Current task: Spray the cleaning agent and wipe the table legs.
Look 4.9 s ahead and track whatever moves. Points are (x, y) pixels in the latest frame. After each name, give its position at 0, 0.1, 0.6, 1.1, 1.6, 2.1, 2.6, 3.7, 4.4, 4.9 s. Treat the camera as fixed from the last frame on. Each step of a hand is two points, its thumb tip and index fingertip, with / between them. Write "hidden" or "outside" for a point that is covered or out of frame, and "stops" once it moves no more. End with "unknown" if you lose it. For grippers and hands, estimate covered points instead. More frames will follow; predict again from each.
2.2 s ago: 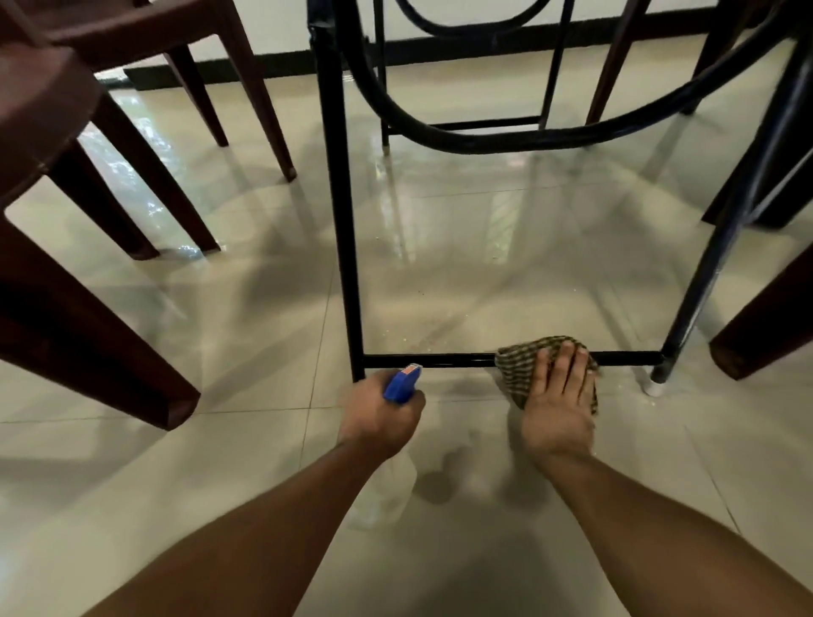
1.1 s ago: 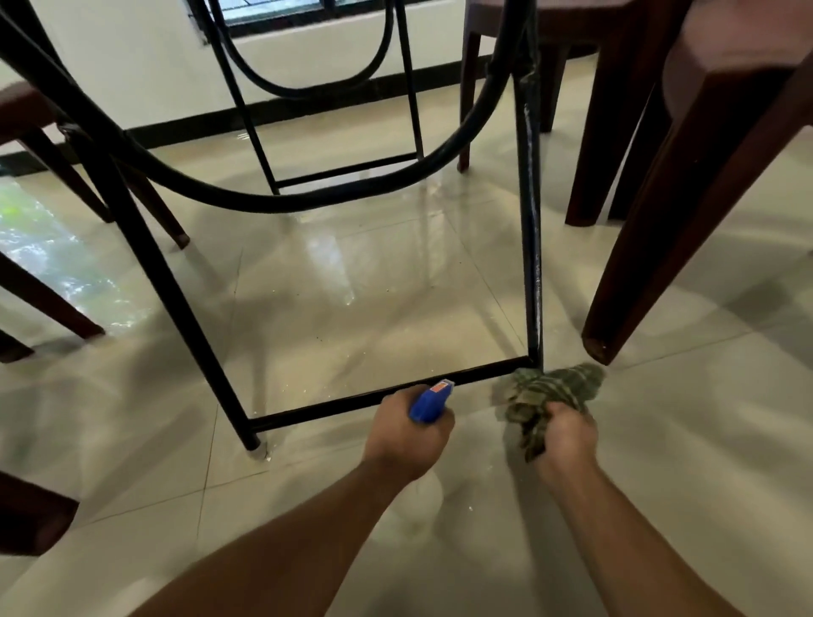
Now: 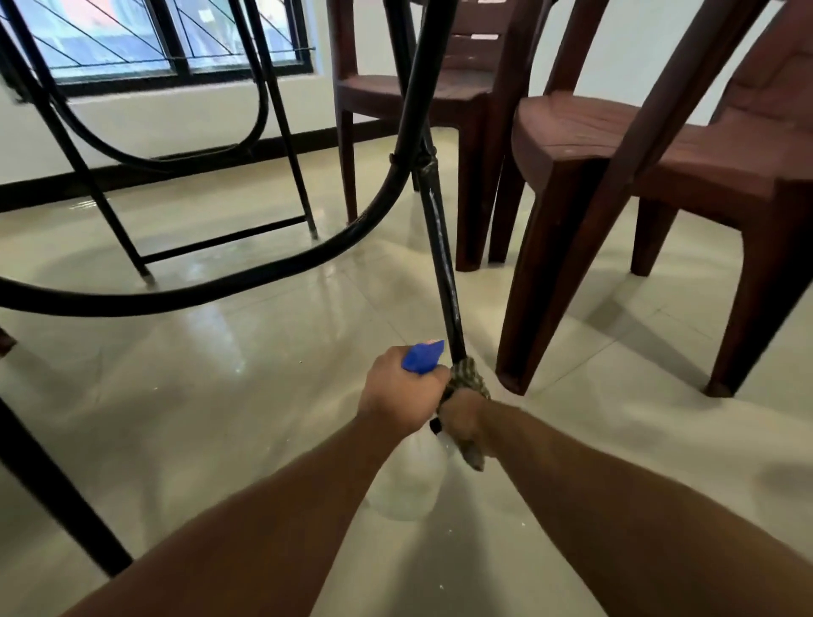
spray bottle with blue nozzle: (410, 445) (414, 444) (389, 422) (375, 399) (373, 361) (357, 357) (365, 394) (368, 449) (384, 461) (285, 506)
green checked rag: (467, 401) (460, 372) (487, 330) (443, 254) (450, 285) (439, 202) (438, 236) (469, 354) (429, 434) (365, 495)
left hand: (443, 371)/(431, 386) (438, 359)/(430, 375) (411, 340)/(406, 340) (399, 315)/(393, 313) (394, 279)/(388, 284) (374, 291)/(365, 306) (382, 306)/(379, 313) (397, 367)/(381, 385) (414, 375)/(397, 393) (316, 426)/(299, 443)
right hand: (441, 409)/(440, 407) (421, 375)/(413, 387) (468, 340)/(481, 330) (434, 332)/(457, 259) (428, 332)/(469, 277) (394, 256)/(436, 198) (423, 286)/(412, 235) (475, 316)/(461, 326) (434, 443)/(433, 417) (356, 533)/(345, 492)

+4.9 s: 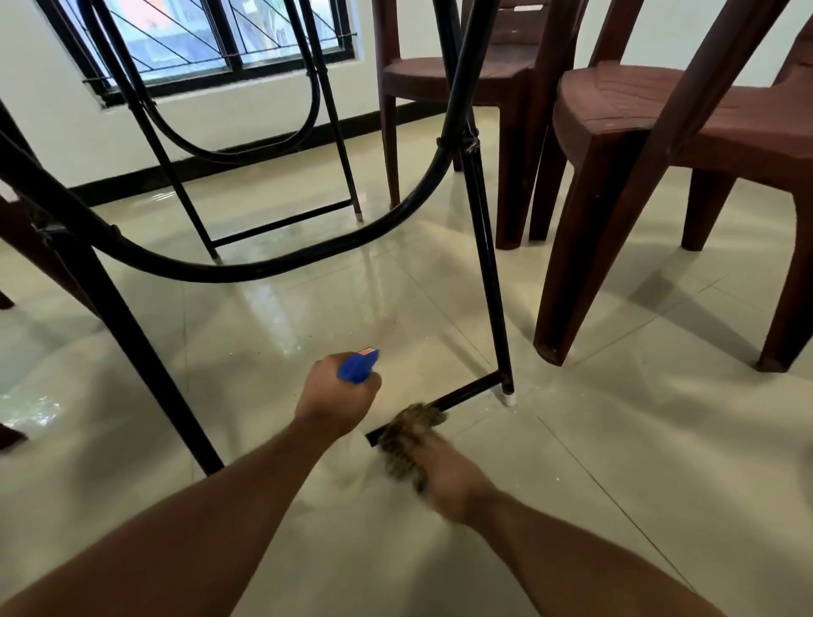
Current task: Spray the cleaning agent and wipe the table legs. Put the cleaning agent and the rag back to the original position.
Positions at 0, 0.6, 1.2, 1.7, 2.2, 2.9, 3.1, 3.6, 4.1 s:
spray bottle with blue nozzle: (346, 439) (373, 478) (619, 603) hidden hidden hidden hidden hidden hidden
green checked rag: (409, 441) (479, 440) (741, 413) hidden hidden hidden hidden hidden hidden
left hand: (369, 377)/(355, 390) (410, 419)/(389, 434) (781, 372)/(616, 456) unknown
right hand: (402, 471)/(392, 439) (483, 433)/(474, 432) (777, 429)/(689, 375) unknown

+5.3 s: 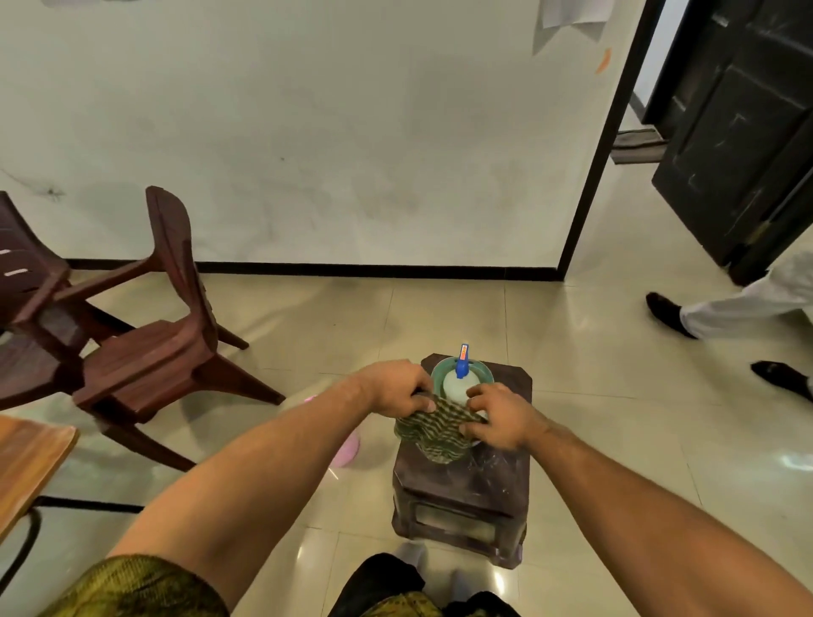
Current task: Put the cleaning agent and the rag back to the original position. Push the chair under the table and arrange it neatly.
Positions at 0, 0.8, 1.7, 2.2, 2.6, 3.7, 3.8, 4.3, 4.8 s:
green checked rag: (438, 427) (442, 389) (426, 420) (440, 398) (460, 404) (454, 431) stops
left hand: (431, 404)/(420, 406) (398, 390)/(392, 385) (425, 402)/(430, 405) (422, 388)/(427, 387) (439, 402)/(441, 405) (376, 474)/(365, 441) (336, 501)/(324, 466) outside unknown
right hand: (463, 432)/(466, 421) (505, 377)/(502, 383) (460, 404)/(460, 371) (456, 402)/(454, 395) (478, 414)/(473, 406) (395, 478)/(397, 443) (357, 506)/(359, 468) outside outside

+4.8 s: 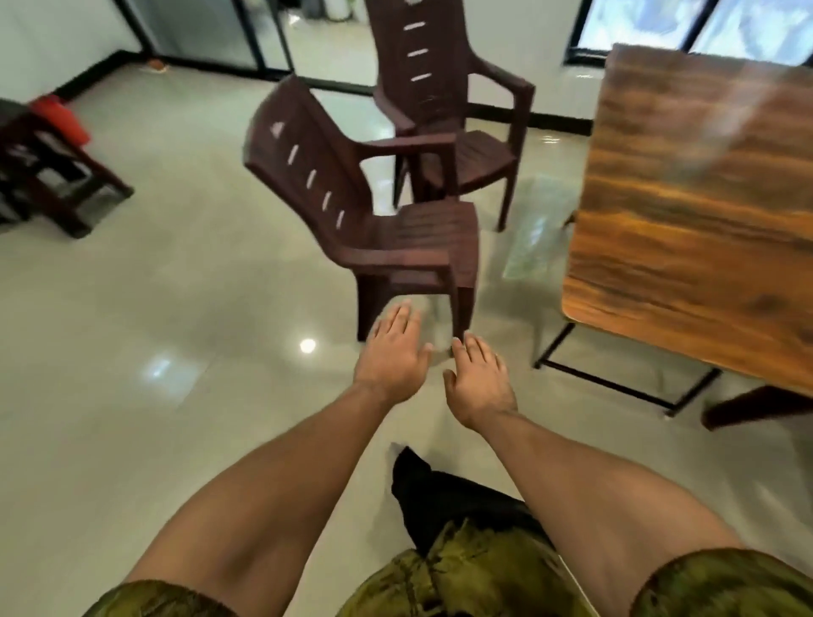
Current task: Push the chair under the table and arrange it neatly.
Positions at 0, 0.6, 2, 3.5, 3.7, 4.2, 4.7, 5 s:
maroon plastic armchair: (381, 229) (381, 229) (391, 232) (494, 255) (494, 254) (498, 252) (540, 344) (540, 344)
left hand: (428, 340)/(417, 305) (240, 163)/(226, 143) (242, 121)/(270, 126) (401, 123)/(435, 122) (398, 122)/(432, 124) (394, 111)/(423, 119) (380, 79)/(409, 82) (375, 53)/(400, 53)
right hand: (449, 367)/(458, 335) (252, 188)/(266, 164) (221, 125)/(241, 151) (378, 119)/(413, 132) (380, 120)/(415, 134) (377, 117)/(406, 135) (362, 61)/(398, 92) (359, 44)/(392, 61)

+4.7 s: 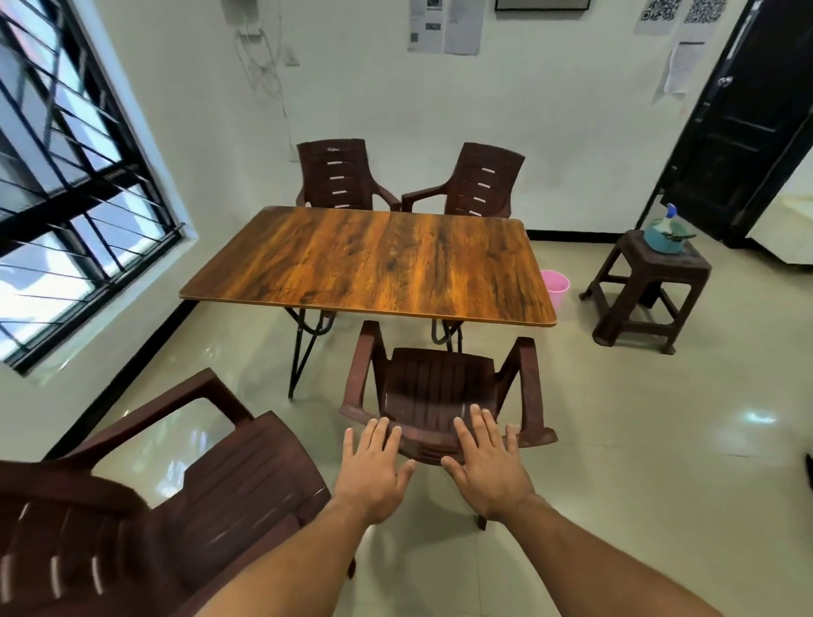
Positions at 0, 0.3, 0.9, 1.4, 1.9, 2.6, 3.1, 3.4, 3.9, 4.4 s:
maroon plastic armchair: (171, 509) (171, 509) (171, 509) (165, 527) (165, 531) (130, 507) (190, 451) (226, 414) (247, 402) (231, 393)
left hand: (412, 455)/(396, 421) (322, 495)/(306, 457) outside outside outside outside (114, 517)/(131, 493) (166, 460)/(177, 435) (133, 446)/(156, 406) (130, 435)/(129, 422)
right hand: (447, 453)/(458, 411) (350, 501)/(366, 447) outside/(14, 544) outside outside outside (124, 510)/(195, 477) (179, 452)/(235, 438) (142, 450)/(201, 436) (130, 438)/(181, 427)

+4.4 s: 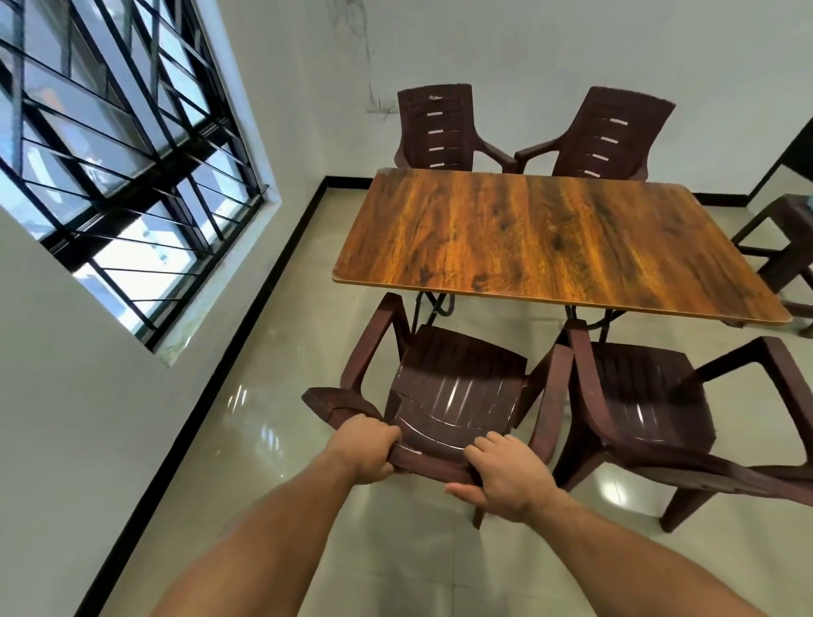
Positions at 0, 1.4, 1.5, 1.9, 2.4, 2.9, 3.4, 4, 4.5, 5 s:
maroon plastic armchair: (661, 420) (696, 431) (701, 430) (703, 435) (692, 435) (677, 420) (679, 422) (658, 423) stops
maroon plastic armchair: (445, 401) (487, 403) (497, 405) (510, 410) (515, 410) (515, 410) (515, 410) (474, 401) (448, 396) (456, 392)
left hand: (407, 467)/(390, 448) (564, 456)/(546, 445) (565, 454)/(545, 447) (593, 461)/(569, 437) (694, 482)/(694, 473) (680, 458)/(677, 459) (706, 481)/(690, 455) (507, 441)/(477, 416) (480, 459)/(442, 452) (497, 448)/(462, 443)
right hand: (444, 484)/(470, 463) (745, 487)/(744, 463) (781, 496)/(771, 485) (768, 493)/(739, 476) (767, 507)/(751, 488) (759, 489)/(742, 476) (743, 494)/(731, 449) (535, 457)/(532, 419) (498, 454)/(497, 446) (508, 448)/(510, 434)

